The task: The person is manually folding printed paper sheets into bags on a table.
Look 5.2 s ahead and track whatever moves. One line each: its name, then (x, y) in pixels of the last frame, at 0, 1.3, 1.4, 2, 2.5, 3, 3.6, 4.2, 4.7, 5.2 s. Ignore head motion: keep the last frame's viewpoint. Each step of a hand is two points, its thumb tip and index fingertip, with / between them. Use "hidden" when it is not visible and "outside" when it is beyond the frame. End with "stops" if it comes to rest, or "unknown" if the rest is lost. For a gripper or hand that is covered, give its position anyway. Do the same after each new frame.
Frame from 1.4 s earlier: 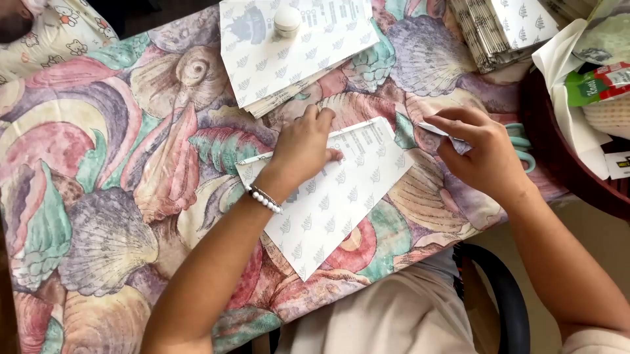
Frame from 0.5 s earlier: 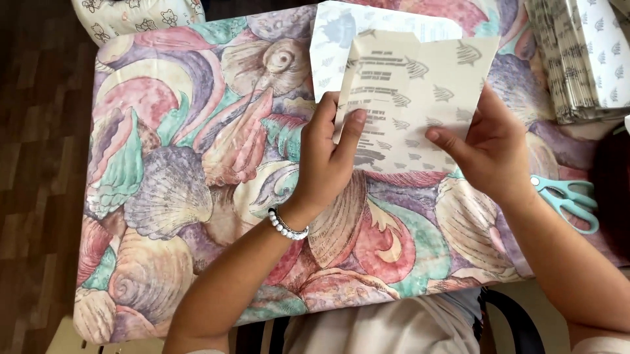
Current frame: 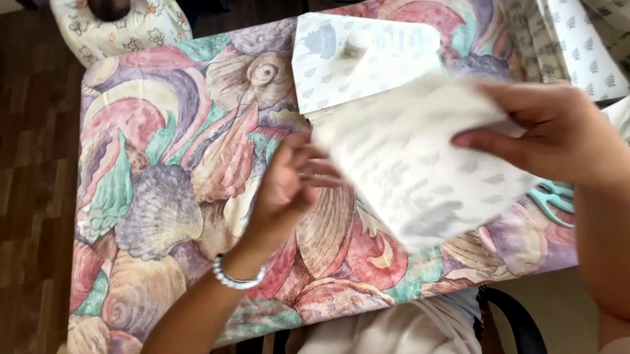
white leaf-printed paper sheets: (428, 157) (396, 177) (393, 184) (406, 197) (397, 207) (390, 200) stops
left hand: (316, 192)/(318, 137) (312, 182)/(316, 178) (312, 186)/(318, 183) (322, 230)/(329, 228) (321, 236)/(327, 231) (323, 238)/(327, 235) (324, 235)/(328, 234) (314, 231)/(327, 231) (324, 241)/(338, 232) (314, 232)/(335, 227)
right hand: (466, 151)/(457, 99) (361, 216)/(357, 204) (372, 243)/(368, 230) (381, 239)/(377, 225) (387, 259)/(380, 241) (371, 230)/(365, 226) (390, 229)/(383, 228) (430, 229)/(425, 221) (434, 228)/(425, 221) (436, 226)/(431, 219)

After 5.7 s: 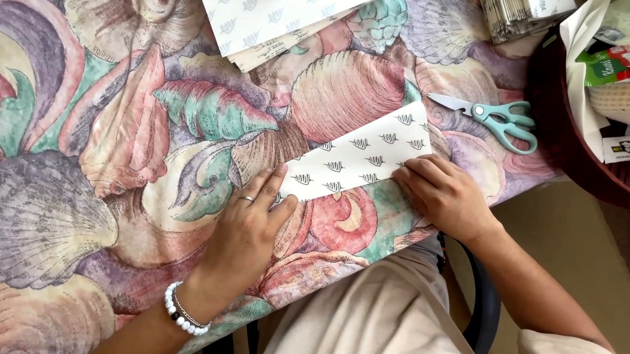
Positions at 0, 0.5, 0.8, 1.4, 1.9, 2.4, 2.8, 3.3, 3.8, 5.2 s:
left hand: (254, 216)/(294, 196) (257, 220)/(305, 187) (281, 218)/(303, 188) (288, 206)/(297, 200) (291, 209)/(304, 199) (294, 213)/(315, 197) (284, 204)/(302, 194) (287, 205)/(302, 202) (283, 205)/(304, 203) (275, 215)/(316, 192)
right hand: (401, 178)/(397, 171) (412, 175)/(409, 170) (365, 195)/(350, 184) (388, 180)/(380, 182) (386, 186)/(380, 181) (380, 197)/(355, 186) (370, 194)/(358, 185) (386, 182)/(372, 184) (404, 182)/(393, 178) (375, 127)/(375, 131)

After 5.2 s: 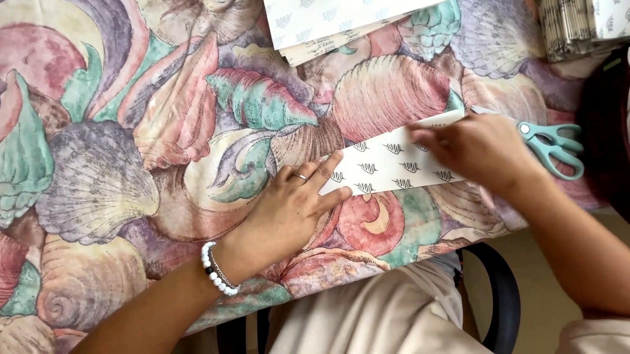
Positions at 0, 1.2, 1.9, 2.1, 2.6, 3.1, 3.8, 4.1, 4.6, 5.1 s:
white leaf-printed paper sheets: (389, 159) (381, 162) (398, 162) (392, 164) (425, 42) outside outside outside outside outside
left hand: (307, 208)/(349, 191) (279, 212)/(329, 189) (314, 212)/(316, 177) (315, 209)/(320, 181) (330, 227)/(316, 177) (312, 202)/(309, 170) (309, 209)/(308, 172) (306, 205)/(305, 175) (301, 196)/(302, 180) (280, 185)/(290, 171)
right hand: (418, 134)/(415, 138) (348, 172)/(337, 147) (412, 129)/(405, 118) (398, 135)/(399, 131) (483, 6)/(457, 16) outside outside outside outside outside

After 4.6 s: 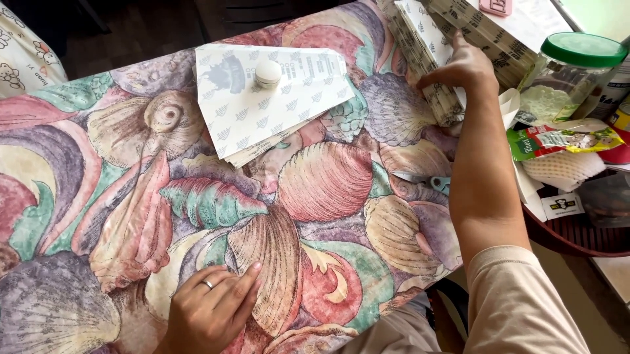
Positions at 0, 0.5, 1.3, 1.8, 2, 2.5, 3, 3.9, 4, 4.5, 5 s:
white leaf-printed paper sheets: (430, 39) (423, 18) (451, 54) stops
white leaf-printed paper sheets: (271, 93) (271, 93) (273, 80) (274, 85) (273, 87) (275, 87) (277, 88) (275, 92) (270, 100) (257, 162) (257, 161)
small white jar: (267, 75) (267, 75) (267, 75) (267, 75) (267, 75) (267, 75) (267, 75) (267, 75) (267, 75) (267, 75) (268, 199)
left hand: (259, 283)/(257, 268) (240, 274)/(246, 259) (229, 127)/(214, 124) (243, 148)/(246, 147) (238, 141)/(246, 134) (237, 140)/(226, 138) (238, 142)/(242, 142) (240, 146)/(170, 107) (191, 128)/(159, 111) (207, 143)/(196, 127) (210, 143)/(204, 127)
right hand: (412, 83)/(460, 31) (393, 46)/outside (270, 126)/(264, 122) (279, 117)/(275, 125) (263, 140)/(259, 128) (264, 117)/(269, 112) (267, 122)/(264, 114) (261, 125)/(255, 81) (259, 133)/(255, 89) (250, 179)/(250, 153) (262, 224)/(248, 200)

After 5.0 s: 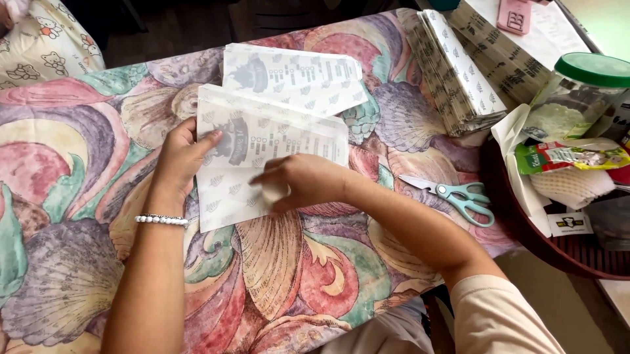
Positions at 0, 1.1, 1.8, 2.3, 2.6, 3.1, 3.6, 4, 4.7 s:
white leaf-printed paper sheets: (268, 157) (245, 135) (257, 138) (259, 141) (258, 138) (264, 139) (264, 139) (255, 138) (259, 136)
small white jar: (275, 192) hidden (304, 74) stops
left hand: (226, 135)/(221, 121) (199, 139)/(197, 119) (200, 162)/(192, 153) (186, 164)/(187, 154) (183, 165)/(184, 149) (195, 169)/(189, 164) (201, 169)/(193, 161) (198, 175)/(188, 164) (203, 168)/(191, 159)
right hand: (267, 215)/(255, 192) (299, 149)/(309, 66) (328, 147)/(346, 90) (327, 147)/(354, 92) (324, 153)/(355, 96) (327, 152)/(358, 89) (328, 153)/(353, 93) (315, 155)/(328, 131) (314, 153)/(322, 133)

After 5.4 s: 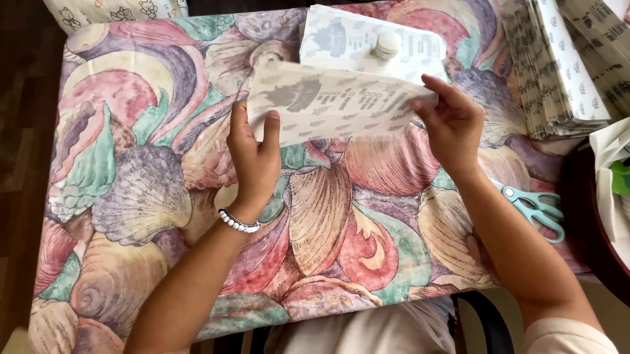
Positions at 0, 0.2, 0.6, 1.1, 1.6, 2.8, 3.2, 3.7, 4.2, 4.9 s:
white leaf-printed paper sheets: (335, 101) (334, 94) (341, 93) (346, 120) (343, 100) (336, 105) (332, 105) (369, 210) (354, 218) (355, 220)
left hand: (272, 111)/(262, 123) (268, 110)/(268, 97) (269, 111)/(268, 104) (277, 116)/(275, 110) (282, 114)/(269, 97) (277, 114)/(270, 101) (276, 116)/(274, 116) (287, 205)/(259, 154) (299, 160)/(304, 155) (299, 163)/(297, 163)
right hand: (412, 105)/(425, 78) (397, 118)/(437, 63) (408, 109)/(434, 68) (405, 111)/(436, 70) (405, 111)/(426, 83) (382, 81)/(389, 66) (355, 70)/(354, 67) (357, 150)/(351, 150) (342, 162)/(339, 160) (344, 168)/(340, 167)

